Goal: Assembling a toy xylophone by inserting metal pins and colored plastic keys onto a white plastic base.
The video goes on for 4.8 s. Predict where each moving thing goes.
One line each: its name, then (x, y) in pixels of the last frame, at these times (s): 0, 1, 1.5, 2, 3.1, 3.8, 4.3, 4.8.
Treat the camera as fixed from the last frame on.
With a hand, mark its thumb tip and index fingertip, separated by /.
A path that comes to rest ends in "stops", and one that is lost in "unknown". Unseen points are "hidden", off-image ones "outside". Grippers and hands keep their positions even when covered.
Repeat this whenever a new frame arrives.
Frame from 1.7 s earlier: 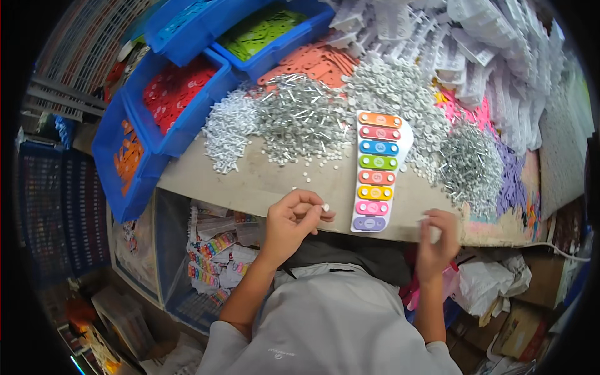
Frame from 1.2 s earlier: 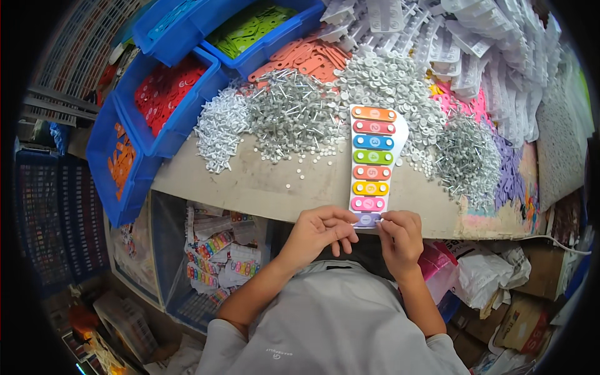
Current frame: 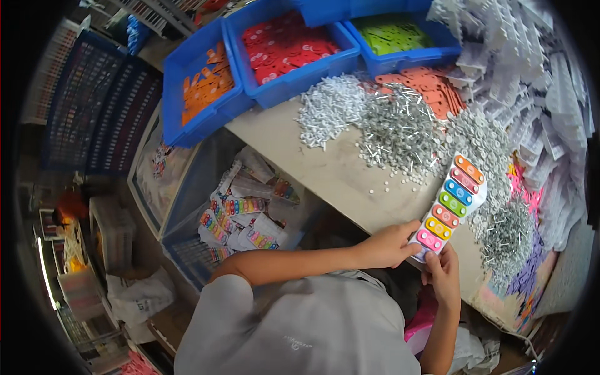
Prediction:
toy xylophone with colored keys: (451, 206) (270, 238) (263, 241) (263, 241) hidden hidden hidden hidden
white plastic xylophone base: hidden hidden hidden hidden (560, 84) (479, 235) (441, 233) (450, 226)
left hand: (420, 247)/(415, 241) (264, 235)/(268, 235) (205, 247)/(199, 257) (371, 227)/(377, 221) (398, 212)/(403, 206) (386, 263)/(395, 234) (406, 238)/(414, 229) (416, 204)/(422, 193)
right hand: (428, 250)/(427, 244) (414, 224)/(416, 225) (415, 219)/(418, 223) (408, 225)/(409, 228) (570, 109)/(575, 110) (498, 201)/(497, 184) (475, 225)/(480, 217) (474, 248)/(477, 242)

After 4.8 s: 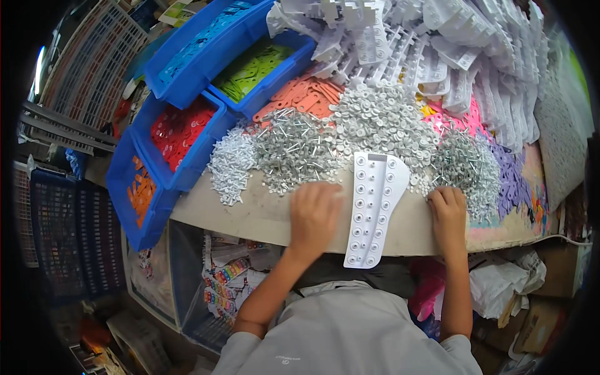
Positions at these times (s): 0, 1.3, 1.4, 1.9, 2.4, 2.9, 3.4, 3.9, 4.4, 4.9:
left hand: (343, 203)/(341, 190) (373, 170)/(369, 163) (373, 170)/(369, 163) (347, 170)/(345, 167) (334, 164)/(329, 161) (376, 215)/(375, 198) (164, 131)/(162, 129) (249, 143)/(246, 138) (323, 172)/(323, 169) (356, 197)/(353, 189)
right hand: (434, 203)/(433, 196) (386, 173)/(380, 161) (387, 173)/(381, 161) (414, 173)/(413, 166) (439, 188)/(442, 186) (407, 220)/(411, 211) (435, 195)/(438, 189) (434, 190)/(436, 185) (433, 196)/(435, 192) (435, 192)/(433, 185)

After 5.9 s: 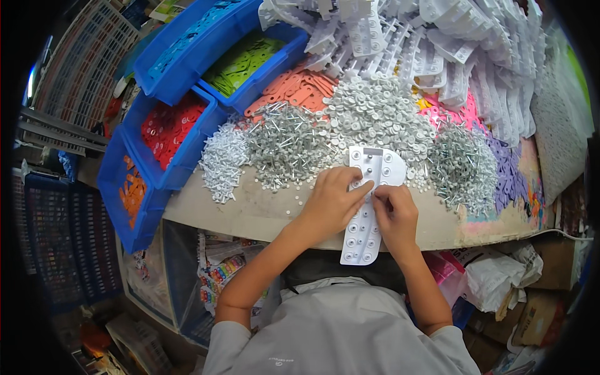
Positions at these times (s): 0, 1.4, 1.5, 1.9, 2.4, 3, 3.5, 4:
left hand: (361, 201)/(369, 186) (352, 223)/(348, 216) (355, 226)/(351, 219) (364, 225)/(358, 220) (322, 175)/(316, 172) (320, 197)/(317, 188) (350, 228)/(346, 223) (345, 250)/(346, 234)
right hand: (375, 200)/(377, 196) (374, 216)/(375, 206) (373, 216)/(375, 206) (378, 216)/(374, 207) (441, 188)/(443, 183) (433, 187)/(435, 184) (440, 196)/(445, 192) (438, 189)/(443, 187)

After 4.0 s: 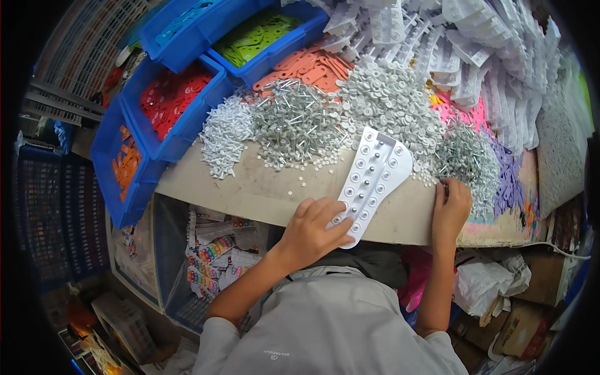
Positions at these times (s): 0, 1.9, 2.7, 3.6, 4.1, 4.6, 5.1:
left hand: (345, 238)/(348, 222) (354, 229)/(356, 205) (347, 136)/(345, 131) (370, 134)/(366, 129) (362, 128)/(358, 125) (353, 131)/(352, 126) (351, 129)/(349, 125)
right hand: (441, 186)/(446, 185) (415, 192)/(418, 197) (420, 175)/(422, 166) (405, 140)/(406, 136) (400, 141)/(399, 136) (399, 145)/(396, 136) (429, 155)/(429, 149)

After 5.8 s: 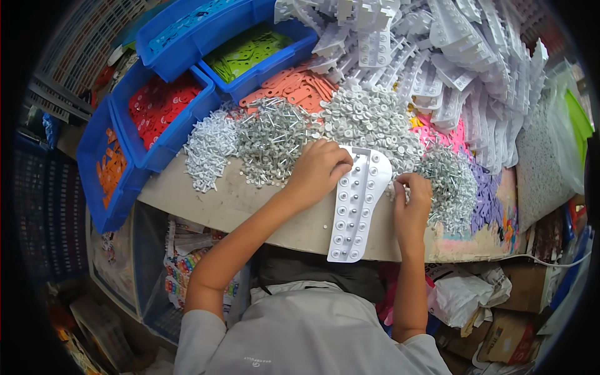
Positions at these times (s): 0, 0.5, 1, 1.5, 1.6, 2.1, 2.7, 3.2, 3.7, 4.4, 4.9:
left hand: (347, 168)/(346, 165) (345, 164)/(341, 159) (334, 148)/(334, 144) (336, 157)/(336, 150) (338, 163)/(338, 158) (347, 173)/(346, 169) (346, 181)/(345, 178) (326, 140)/(324, 138) (323, 148)/(327, 146) (343, 196)/(344, 192) (345, 197)/(344, 193)
right hand: (397, 185)/(399, 181) (379, 173)/(382, 170) (386, 179)/(387, 174) (394, 186)/(396, 181) (394, 184)/(395, 179) (389, 183)/(392, 179) (374, 188)/(377, 184) unknown

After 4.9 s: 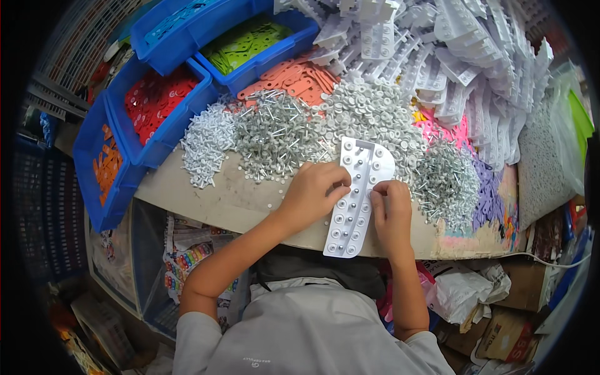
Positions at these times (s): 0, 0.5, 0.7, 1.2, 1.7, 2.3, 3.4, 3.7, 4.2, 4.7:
left hand: (346, 192)/(345, 188) (340, 163)/(339, 159) (329, 135)/(330, 133) (333, 142)/(332, 135) (342, 210)/(342, 205) (343, 204)/(342, 199) (327, 164)/(329, 159) (325, 206)/(329, 200) (337, 218)/(336, 213) (342, 219)/(339, 214)
right hand: (375, 195)/(376, 192) (372, 199)/(372, 192) (378, 198)/(379, 195) (402, 179)/(403, 173) (391, 198)/(392, 193) (368, 209)/(371, 204) (399, 179)/(401, 175) (398, 176)/(399, 169) (398, 182)/(399, 178) (366, 224)/(368, 219)

